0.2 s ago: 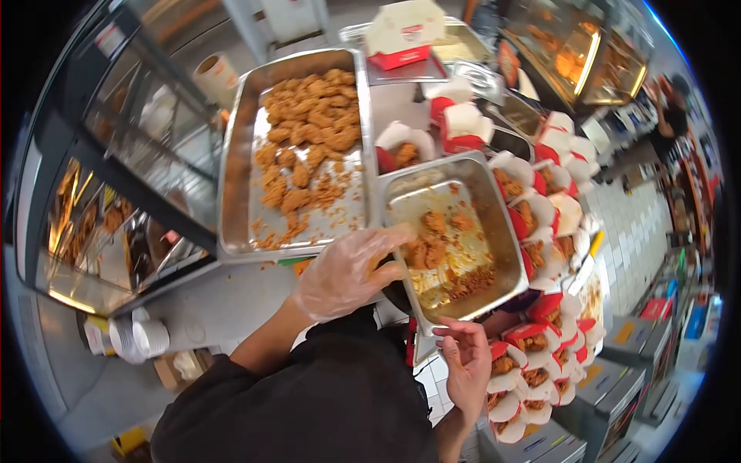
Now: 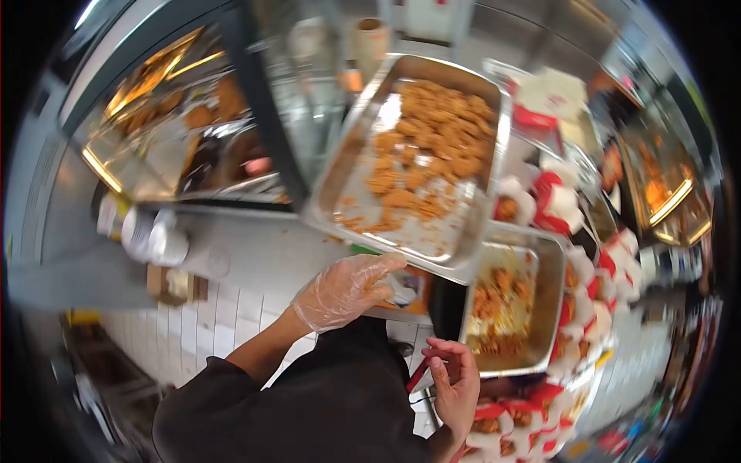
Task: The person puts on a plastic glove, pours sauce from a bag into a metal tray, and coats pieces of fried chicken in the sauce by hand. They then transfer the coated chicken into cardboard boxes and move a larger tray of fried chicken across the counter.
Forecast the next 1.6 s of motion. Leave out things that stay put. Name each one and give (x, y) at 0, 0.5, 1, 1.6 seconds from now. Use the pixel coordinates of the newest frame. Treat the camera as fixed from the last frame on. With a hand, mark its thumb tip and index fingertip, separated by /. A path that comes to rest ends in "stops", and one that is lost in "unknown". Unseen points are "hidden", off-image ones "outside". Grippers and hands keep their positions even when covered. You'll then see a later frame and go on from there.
clear plastic bag of dark sauce: (205, 164) (205, 164) (208, 155) (215, 276)
left hand: (390, 294)/(397, 265) (257, 341)/(244, 323) (203, 310)/(199, 298) (154, 283)/(151, 250)
right hand: (433, 358)/(440, 346) (181, 241)/(180, 226) (198, 144)/(195, 144) (195, 283)/(198, 287)

